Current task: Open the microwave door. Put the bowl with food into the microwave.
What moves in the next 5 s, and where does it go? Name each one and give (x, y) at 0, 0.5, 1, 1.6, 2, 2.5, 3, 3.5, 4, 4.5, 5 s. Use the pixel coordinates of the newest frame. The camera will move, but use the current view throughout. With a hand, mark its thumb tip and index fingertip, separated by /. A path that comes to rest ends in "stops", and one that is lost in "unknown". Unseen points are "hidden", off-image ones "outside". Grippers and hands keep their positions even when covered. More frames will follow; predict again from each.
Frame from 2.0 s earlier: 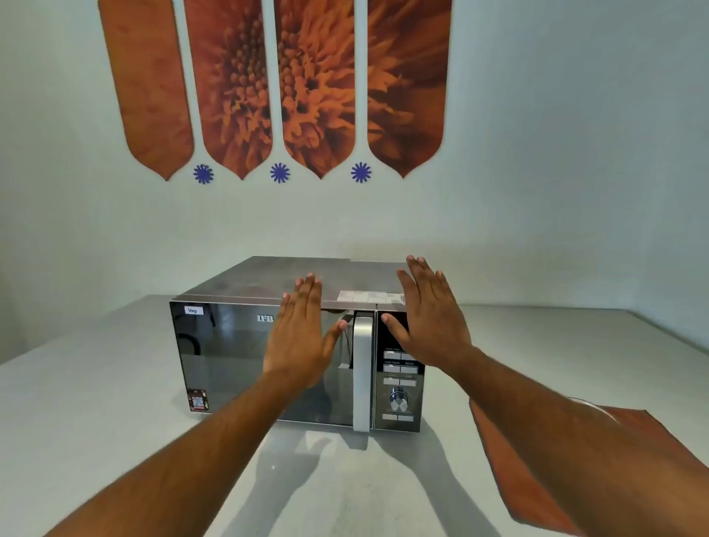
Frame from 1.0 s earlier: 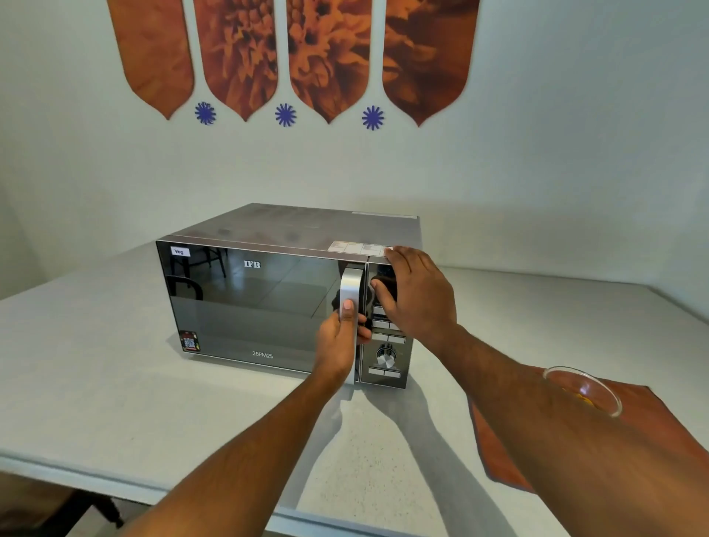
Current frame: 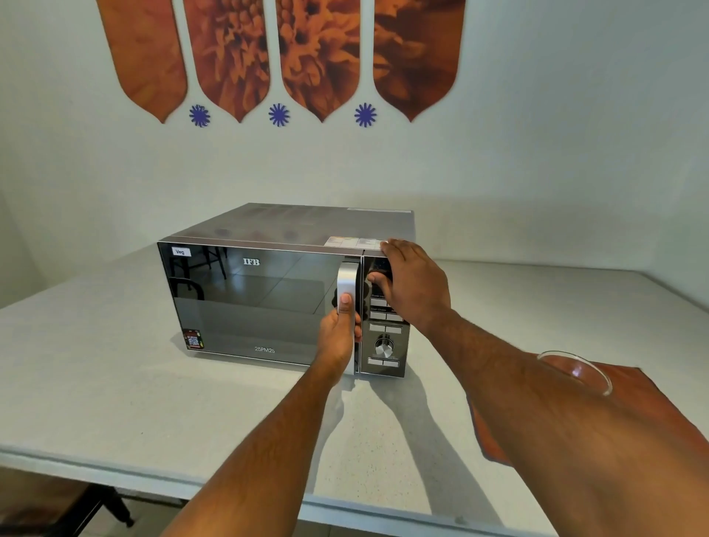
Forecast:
microwave door with silver handle: (260, 307) (261, 306) (239, 320) (193, 368) (169, 389) (101, 409) (59, 404) (36, 395) (24, 393) (85, 384) (85, 384)
left hand: (347, 295)/(361, 320) (347, 296)/(361, 321) (324, 321)/(340, 347) (221, 281)/(209, 284) (237, 334)/(196, 330) (167, 364)/(73, 313) (64, 385)/outside (25, 403)/outside (105, 371)/(5, 314) (322, 329)/(275, 269) (489, 346)/(455, 283)
right hand: (372, 273)/(387, 240) (371, 274)/(387, 241) (372, 273)/(386, 243) (372, 281)/(387, 249) (380, 286)/(389, 250) (385, 285)/(392, 247) (382, 290)/(392, 250) (374, 289)/(390, 249) (366, 288)/(389, 242) (400, 302)/(423, 253) (520, 328)/(538, 293)

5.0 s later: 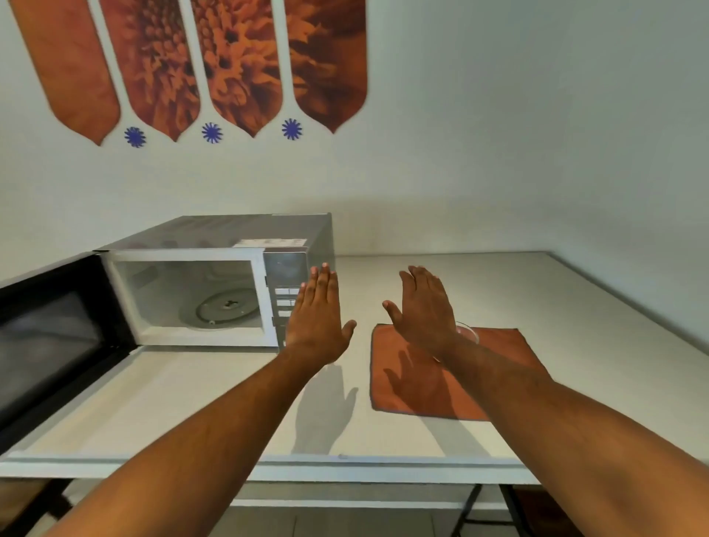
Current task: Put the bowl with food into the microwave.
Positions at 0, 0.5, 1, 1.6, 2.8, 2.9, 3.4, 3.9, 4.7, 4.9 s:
small glass bowl of orange food: (462, 337) (462, 337) (445, 341) (454, 345) (433, 353) (428, 354) (361, 366) (266, 377) (199, 334) (198, 327)
left hand: (358, 315)/(329, 268) (427, 332)/(404, 298) (430, 320)/(423, 314) (432, 324)/(439, 329) (405, 328)/(419, 332) (398, 329)/(411, 333) (329, 343)/(344, 341) (231, 356)/(249, 352) (168, 318)/(188, 314) (171, 313)/(188, 310)
right hand: (387, 300)/(405, 271) (439, 325)/(460, 305) (451, 323)/(468, 315) (476, 328)/(462, 329) (457, 339)/(440, 337) (451, 339)/(433, 339) (383, 346)/(364, 346) (288, 353)/(272, 355) (218, 316)/(209, 317) (217, 310)/(209, 312)

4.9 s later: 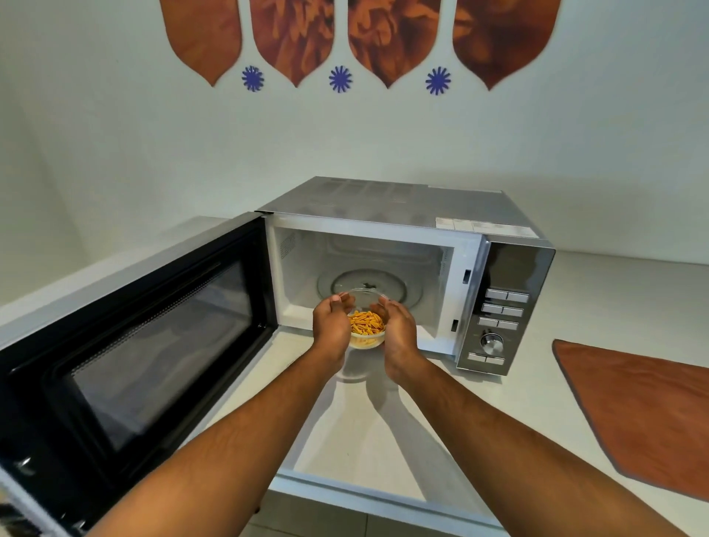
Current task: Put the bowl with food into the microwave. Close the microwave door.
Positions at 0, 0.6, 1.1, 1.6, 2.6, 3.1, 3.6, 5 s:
microwave door with silver handle: (150, 354) (150, 354) (150, 354) (150, 354) (150, 354) (150, 354) (150, 354) (173, 342)
small glass bowl of orange food: (364, 320) (364, 302) (363, 288) (367, 276) stops
left hand: (333, 297)/(350, 296) (337, 285)/(340, 286) (339, 281)/(341, 278) (345, 271)/(353, 268) (348, 267)/(359, 268) (351, 275)/(349, 268) (366, 284)/(357, 275) (141, 340)/(62, 289)
right hand: (387, 302)/(374, 302) (393, 287)/(378, 284) (386, 275)/(376, 274) (386, 268)/(377, 269) (392, 267)/(381, 271) (383, 275)/(384, 278) (383, 291)/(394, 280) (495, 296)/(501, 228)

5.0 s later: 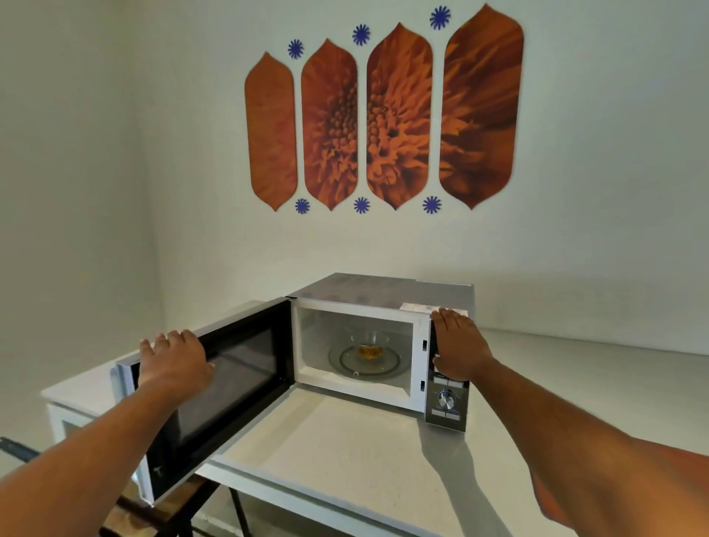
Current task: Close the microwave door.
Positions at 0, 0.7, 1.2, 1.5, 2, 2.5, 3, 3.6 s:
microwave door with silver handle: (222, 385) (246, 398) (306, 392) (328, 377) (347, 363) (351, 360) stops
left hand: (212, 360)/(182, 331) (241, 346)/(237, 366) (323, 349)/(321, 367) (374, 335)/(374, 364) (408, 332)/(407, 350) (413, 325)/(409, 344) (415, 321)/(412, 339) (417, 328)/(409, 338)
right hand: (432, 356)/(436, 310) (429, 361)/(437, 309) (426, 361)/(436, 309) (435, 355)/(436, 310) (445, 345)/(436, 309) (443, 341)/(437, 309) (447, 344)/(437, 310) (436, 343)/(440, 309)

